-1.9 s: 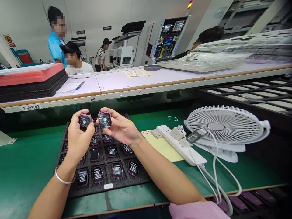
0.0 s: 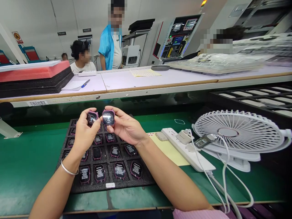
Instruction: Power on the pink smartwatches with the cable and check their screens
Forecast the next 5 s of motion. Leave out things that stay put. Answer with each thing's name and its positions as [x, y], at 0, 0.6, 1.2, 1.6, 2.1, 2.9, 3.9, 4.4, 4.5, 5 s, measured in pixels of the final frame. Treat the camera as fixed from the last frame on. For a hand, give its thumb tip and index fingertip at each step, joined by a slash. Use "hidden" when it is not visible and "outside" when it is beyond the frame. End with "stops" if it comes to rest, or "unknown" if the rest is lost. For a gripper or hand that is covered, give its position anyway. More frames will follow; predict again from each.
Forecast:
pink smartwatch: [92, 119] [98, 117] [100, 118] [101, 119] [101, 119] [93, 118] stops
pink smartwatch: [108, 118] [113, 115] [114, 116] [114, 116] [114, 117] stops
left hand: [101, 119]/[96, 110] [96, 109]/[98, 107] [101, 120]/[100, 111] stops
right hand: [112, 116]/[106, 109] [114, 110]/[109, 106] [111, 119]/[109, 110] [111, 121]/[109, 110] [112, 123]/[109, 110] [111, 123]/[109, 110] stops

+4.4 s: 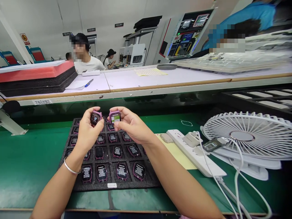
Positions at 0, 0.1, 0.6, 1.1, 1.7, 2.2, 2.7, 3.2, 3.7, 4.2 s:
pink smartwatch: [96, 118] [96, 118] [96, 118] [96, 118] [98, 119] [102, 115] [103, 117] [103, 118] stops
left hand: [104, 120]/[100, 109] [104, 120]/[100, 109] [104, 120]/[100, 109] [105, 121]/[101, 110] [107, 120]/[102, 110] [102, 114]/[101, 106] [103, 120]/[102, 110] [105, 119]/[102, 109] [102, 114]/[102, 111] [104, 120]/[105, 111]
right hand: [113, 124]/[110, 111] [112, 124]/[110, 111] [113, 125]/[110, 111] [113, 124]/[110, 112] [112, 123]/[110, 112] [118, 108]/[113, 109] [119, 109]/[114, 109] [118, 112]/[114, 109] [115, 124]/[113, 109] [115, 116]/[114, 109]

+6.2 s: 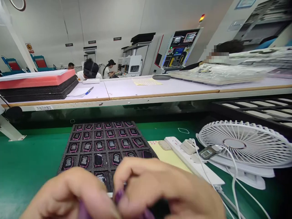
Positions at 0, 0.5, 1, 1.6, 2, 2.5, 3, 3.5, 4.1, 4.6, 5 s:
pink smartwatch: hidden [91, 130] [97, 117] [99, 117] [101, 119] [100, 119] [101, 119] [101, 119] [103, 119] [106, 122] [105, 122]
pink smartwatch: [120, 197] [123, 125] [118, 117] [117, 118] [117, 119] [115, 120] [116, 118] [116, 119] [117, 119] [120, 120] [120, 120]

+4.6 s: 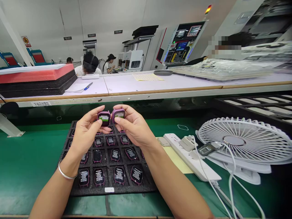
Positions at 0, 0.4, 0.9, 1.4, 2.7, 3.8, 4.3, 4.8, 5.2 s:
pink smartwatch: [104, 118] [104, 118] [94, 102] [86, 69] [100, 117] [103, 124] [100, 128] [96, 134] [105, 124]
pink smartwatch: [119, 116] [118, 116] [109, 99] [107, 60] [113, 117] [121, 123] [141, 132] [181, 152] [128, 124]
left hand: [104, 120]/[104, 106] [102, 123]/[104, 107] [95, 108]/[95, 89] [97, 80]/[85, 51] [106, 120]/[101, 108] [104, 128]/[107, 116] unknown
right hand: [114, 119]/[114, 109] [114, 123]/[114, 108] [113, 91]/[106, 91] [110, 79]/[104, 53] [113, 120]/[110, 109] [127, 117]/[117, 115] unknown

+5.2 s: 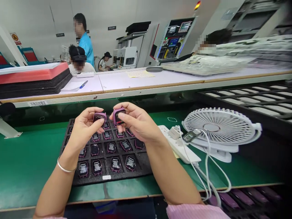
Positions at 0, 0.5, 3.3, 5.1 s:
pink smartwatch: [100, 119] [133, 141] hidden hidden
pink smartwatch: [120, 116] [150, 145] [39, 198] hidden
black foam tray of face-up watches: [104, 150] [104, 150] outside hidden
white power strip: [179, 144] [179, 144] hidden [170, 141]
left hand: [106, 120]/[102, 111] [136, 151]/[134, 135] outside [111, 197]/[118, 189]
right hand: [117, 115]/[114, 110] [149, 154]/[141, 136] [52, 178]/[56, 173] [166, 156]/[158, 151]

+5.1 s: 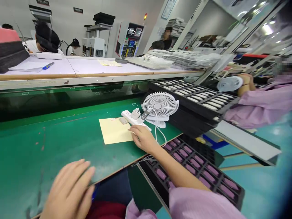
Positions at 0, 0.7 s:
left hand: [96, 183]/[101, 173] [124, 125]/[121, 123]
right hand: [134, 133]/[128, 131] [140, 131]/[144, 126]

